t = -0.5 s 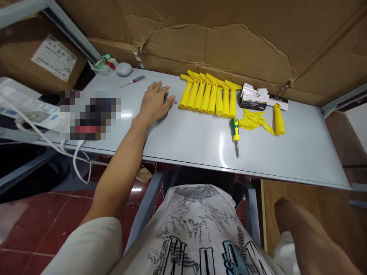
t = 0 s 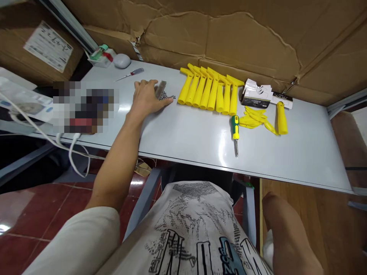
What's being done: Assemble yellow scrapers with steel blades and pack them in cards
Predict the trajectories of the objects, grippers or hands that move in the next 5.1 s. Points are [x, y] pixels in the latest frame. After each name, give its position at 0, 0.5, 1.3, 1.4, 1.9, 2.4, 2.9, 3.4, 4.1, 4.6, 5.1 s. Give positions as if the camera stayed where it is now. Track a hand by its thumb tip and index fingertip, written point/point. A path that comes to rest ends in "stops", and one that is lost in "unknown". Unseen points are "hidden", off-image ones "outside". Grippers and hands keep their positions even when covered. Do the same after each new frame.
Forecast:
yellow scraper handle: [234, 95] [234, 95] [234, 95] [234, 95] [235, 96] [237, 89] [263, 79] [230, 132] [210, 128] [205, 132] [207, 132]
left hand: [174, 99]/[159, 82] [159, 96]/[156, 89] [155, 102]/[153, 96] [155, 104]/[152, 96] [151, 100]/[148, 95] [153, 101]/[151, 99] [157, 97]/[155, 81] unknown

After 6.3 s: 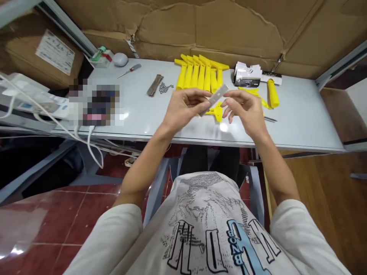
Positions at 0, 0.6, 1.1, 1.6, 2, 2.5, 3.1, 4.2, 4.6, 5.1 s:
yellow scraper handle: [210, 112] [210, 112] [210, 112] [210, 112] [210, 112] [210, 112] [199, 117] [200, 116] [190, 120] [188, 108]
steel blade: [214, 98] [223, 91] [227, 80] [222, 84] [223, 85] [216, 108] [218, 103] [215, 109] [218, 108] [216, 97]
left hand: [216, 105]/[209, 99] [216, 109]/[217, 103] [224, 101]/[217, 116] [219, 111]/[216, 113] [217, 110]/[211, 114] [215, 121]/[211, 119] [201, 117]/[203, 111] [200, 115]/[204, 115] [209, 119]/[218, 117] [211, 112]/[220, 115]
right hand: [228, 101]/[225, 101] [223, 98]/[225, 106] [222, 96]/[223, 97] [213, 94]/[221, 103] [217, 96]/[224, 104] [216, 126]/[216, 125] [215, 113]/[223, 109] [217, 117]/[214, 116] [220, 117]/[218, 120] [252, 98]/[247, 90]

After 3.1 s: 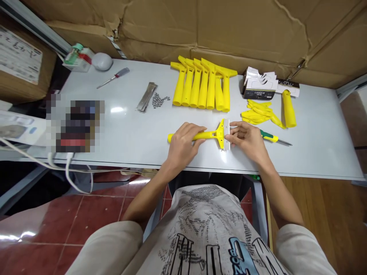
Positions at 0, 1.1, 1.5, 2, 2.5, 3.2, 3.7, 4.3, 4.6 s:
yellow scraper handle: [201, 136] [201, 134] [190, 138] [188, 123] [187, 122] [186, 126] stops
steel blade: [227, 134] [222, 133] [225, 133] [225, 125] stops
yellow blade clamp plate: hidden hidden hidden hidden [261, 106] [250, 114] [233, 124] [228, 125] [226, 126]
left hand: [203, 136]/[206, 130] [202, 135]/[207, 134] [213, 139]/[223, 134] [215, 129]/[225, 130] [209, 128]/[219, 131] [210, 129]/[221, 130] [211, 130]/[225, 130] [211, 129]/[227, 127] [215, 132]/[229, 127]
right hand: [220, 137]/[229, 127] [221, 135]/[218, 132] [226, 135]/[223, 137] [263, 111]/[258, 101] [263, 106]/[257, 105] [245, 114]/[249, 99] [227, 126]/[237, 105] [224, 124]/[233, 121] [223, 119]/[231, 121]

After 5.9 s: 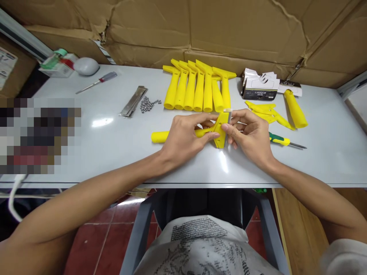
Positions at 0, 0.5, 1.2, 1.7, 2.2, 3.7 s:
yellow scraper handle: [198, 133] [193, 126] [195, 129] stops
steel blade: [228, 128] [225, 123] [224, 121] [221, 124] [225, 121] [224, 124]
yellow blade clamp plate: [221, 129] [215, 122] [219, 126] [216, 126] [220, 123] [217, 128]
left hand: [219, 134]/[220, 121] [220, 128]/[211, 118] [215, 131]/[217, 118] [213, 130]/[216, 118] [213, 130]/[217, 116] [224, 131]/[218, 124]
right hand: [215, 126]/[227, 119] [214, 127]/[225, 128] [216, 125]/[223, 126] [217, 127]/[222, 129] [216, 124]/[223, 124] [208, 132]/[221, 136]

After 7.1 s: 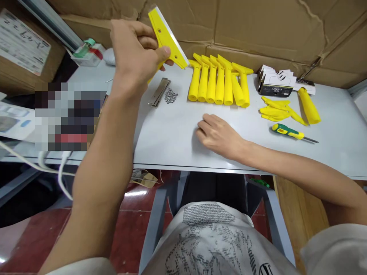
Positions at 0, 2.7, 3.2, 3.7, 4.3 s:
yellow scraper handle: [158, 63] [139, 89] [142, 88] [136, 74] [231, 110]
steel blade: [173, 36] [155, 68] [159, 67] [154, 43] [249, 110]
yellow blade clamp plate: [167, 40] [151, 70] [155, 70] [149, 47] [242, 110]
small metal nut: hidden hidden [217, 98] [240, 100] hidden
left hand: [187, 46]/[167, 45] [149, 79]/[148, 80] [158, 83]/[160, 78] [165, 64]/[154, 57] [252, 121]/[238, 110]
right hand: [203, 128]/[202, 136] [177, 89]/[170, 95] [218, 99]/[216, 101] [239, 101]/[238, 99] [244, 104]/[241, 104]

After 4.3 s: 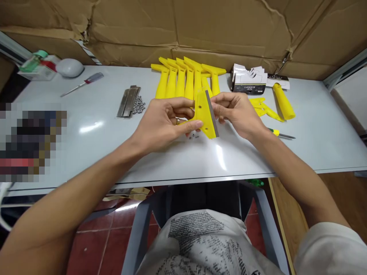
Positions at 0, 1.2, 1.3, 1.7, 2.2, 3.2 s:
yellow scraper handle: [190, 116] [186, 121] [186, 121] [183, 120] [184, 117] [182, 122]
steel blade: [212, 114] [209, 114] [208, 114] [204, 112] stops
yellow blade clamp plate: [205, 115] [202, 115] [201, 115] [198, 113] [197, 110] [195, 111]
small metal nut: hidden [198, 110] [197, 109] [193, 106] [194, 103] [190, 104]
left hand: [214, 126]/[201, 115] [216, 123]/[194, 110] [215, 121]/[194, 108] [211, 117]/[198, 111] [212, 114]/[202, 113] [209, 119]/[197, 117]
right hand: [202, 109]/[208, 108] [192, 115]/[204, 114] [191, 113]/[202, 114] [194, 113]/[203, 109] [193, 108]/[203, 108] [190, 115]/[202, 115]

